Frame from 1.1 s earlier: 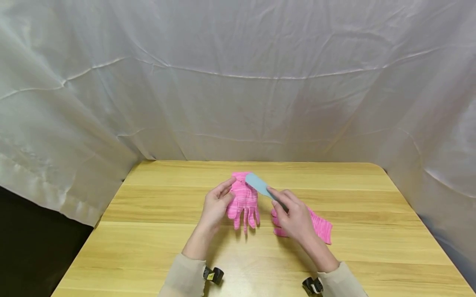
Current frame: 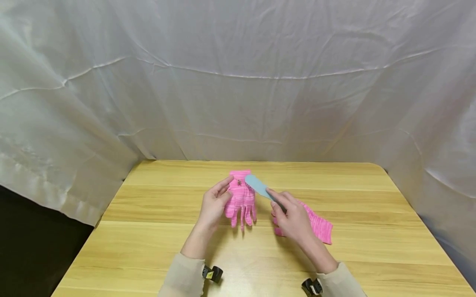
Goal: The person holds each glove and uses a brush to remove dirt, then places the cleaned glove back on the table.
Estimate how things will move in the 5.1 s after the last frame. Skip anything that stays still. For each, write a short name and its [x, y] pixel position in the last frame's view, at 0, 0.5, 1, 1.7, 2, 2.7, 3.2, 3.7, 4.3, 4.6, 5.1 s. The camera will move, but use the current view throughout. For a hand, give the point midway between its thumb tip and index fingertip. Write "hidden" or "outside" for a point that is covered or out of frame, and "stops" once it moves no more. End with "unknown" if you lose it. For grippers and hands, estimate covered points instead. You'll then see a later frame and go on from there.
right hand: [271, 196] [264, 200] [263, 201] [270, 196] [274, 194] [267, 198] [268, 196] [270, 195] [273, 194] [269, 195] [263, 202]

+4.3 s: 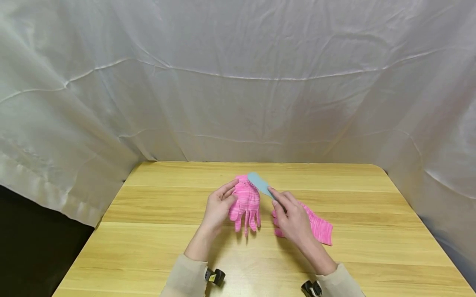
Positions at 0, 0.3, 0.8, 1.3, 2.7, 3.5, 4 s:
light blue brush: [268, 191] [263, 192] [258, 197] [259, 196] [264, 195] [265, 194] [270, 193]
right hand: [273, 195] [269, 196] [263, 202] [265, 201] [269, 199] [270, 198] [274, 197]

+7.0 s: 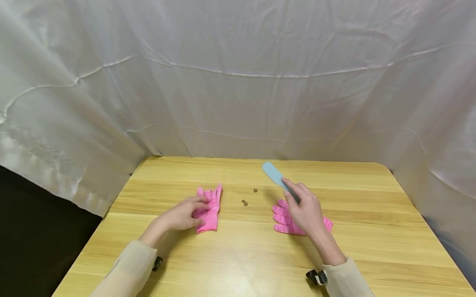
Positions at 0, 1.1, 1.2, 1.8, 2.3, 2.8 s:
pink knit glove: [208, 210] [207, 206] [208, 205] [207, 201] stops
light blue brush: [282, 183] [282, 183] [283, 183] [283, 183] [284, 183] [298, 179]
left hand: [208, 215] [216, 195] [216, 192] [215, 199] [214, 194] [214, 190]
right hand: [285, 186] [286, 186] [286, 186] [287, 186] [287, 185] [301, 183]

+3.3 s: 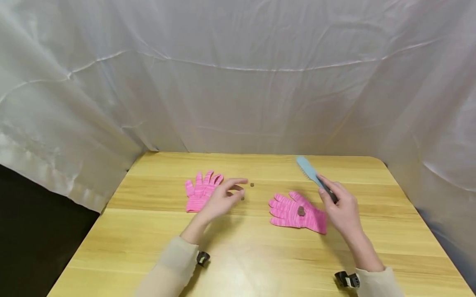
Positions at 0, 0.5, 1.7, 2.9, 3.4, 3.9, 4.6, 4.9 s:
pink knit glove: [298, 214] [300, 213] [292, 221] [283, 209] [281, 207] [282, 203] [274, 192] [267, 190]
light blue brush: [317, 179] [328, 188] [330, 190] [329, 190] [329, 191] [328, 191] [312, 178] [289, 177]
left hand: [248, 187] [291, 218] [279, 217] [275, 194] [278, 196] [275, 193] [266, 181] [258, 179]
right hand: [319, 182] [332, 191] [334, 192] [333, 192] [332, 193] [332, 193] [315, 183] [292, 182]

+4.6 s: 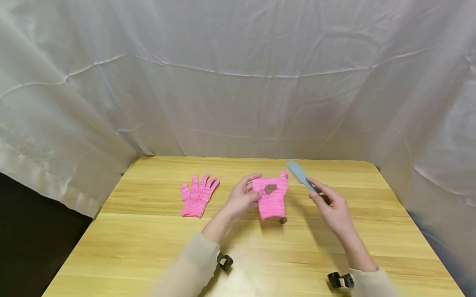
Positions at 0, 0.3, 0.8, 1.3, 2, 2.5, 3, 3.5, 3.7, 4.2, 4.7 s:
pink knit glove: [271, 196] [263, 194] [258, 193] stops
light blue brush: [307, 181] [285, 180] [274, 189] stops
left hand: [262, 184] [254, 182] stops
right hand: [310, 187] [288, 186] [279, 195] stops

